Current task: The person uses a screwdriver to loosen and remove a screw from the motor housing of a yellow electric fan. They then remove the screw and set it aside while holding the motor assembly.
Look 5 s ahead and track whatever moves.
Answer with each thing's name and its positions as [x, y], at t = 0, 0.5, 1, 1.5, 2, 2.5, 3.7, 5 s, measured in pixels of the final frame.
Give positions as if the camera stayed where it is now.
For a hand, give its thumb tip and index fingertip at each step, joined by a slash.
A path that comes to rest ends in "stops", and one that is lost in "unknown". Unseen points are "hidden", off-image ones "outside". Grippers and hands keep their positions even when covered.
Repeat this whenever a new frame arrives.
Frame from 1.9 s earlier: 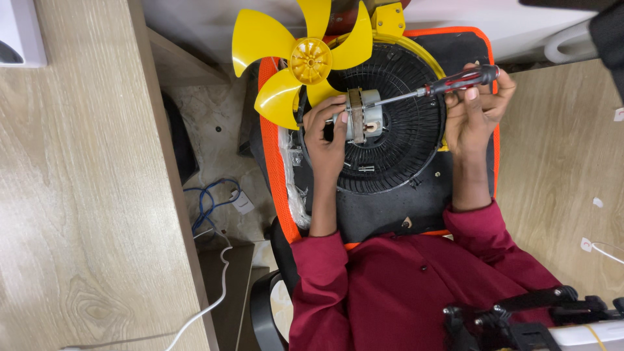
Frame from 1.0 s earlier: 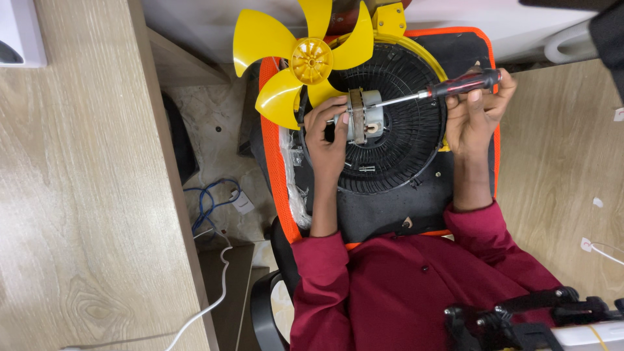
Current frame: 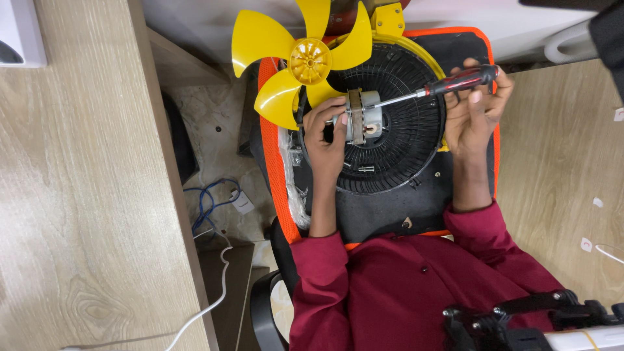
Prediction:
right hand: [475, 94]/[493, 75] [477, 92]/[498, 73] [473, 92]/[496, 74] [471, 90]/[497, 71] [471, 86]/[495, 70] [474, 96]/[504, 72] [471, 97]/[500, 69] [487, 99]/[507, 79]

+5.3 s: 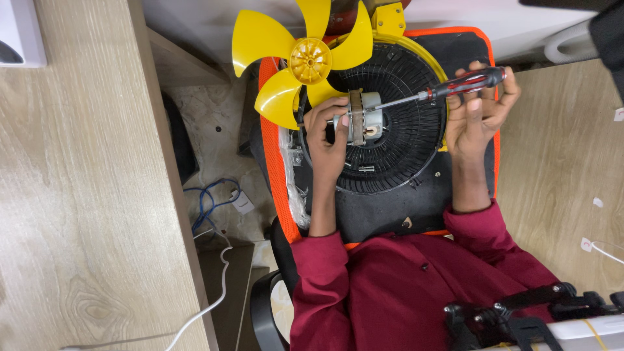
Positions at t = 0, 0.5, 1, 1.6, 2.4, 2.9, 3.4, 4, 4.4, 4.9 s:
right hand: [479, 98]/[506, 78] [482, 90]/[497, 76] [482, 91]/[499, 77] [473, 93]/[496, 71] [474, 92]/[498, 71] [467, 91]/[495, 70] [465, 93]/[494, 72] [478, 89]/[494, 73] [465, 93]/[494, 71] [471, 94]/[491, 76]

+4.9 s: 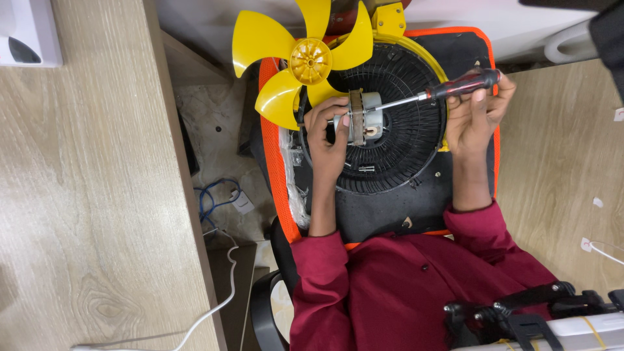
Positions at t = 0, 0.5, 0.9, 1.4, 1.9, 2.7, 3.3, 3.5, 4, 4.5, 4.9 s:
right hand: [474, 93]/[494, 75] [472, 90]/[499, 70] [478, 90]/[496, 73] [478, 93]/[494, 77] [488, 91]/[497, 79] [474, 92]/[494, 75] [474, 92]/[502, 74] [469, 90]/[498, 72] [475, 93]/[495, 75] [472, 91]/[492, 71] [474, 88]/[491, 75]

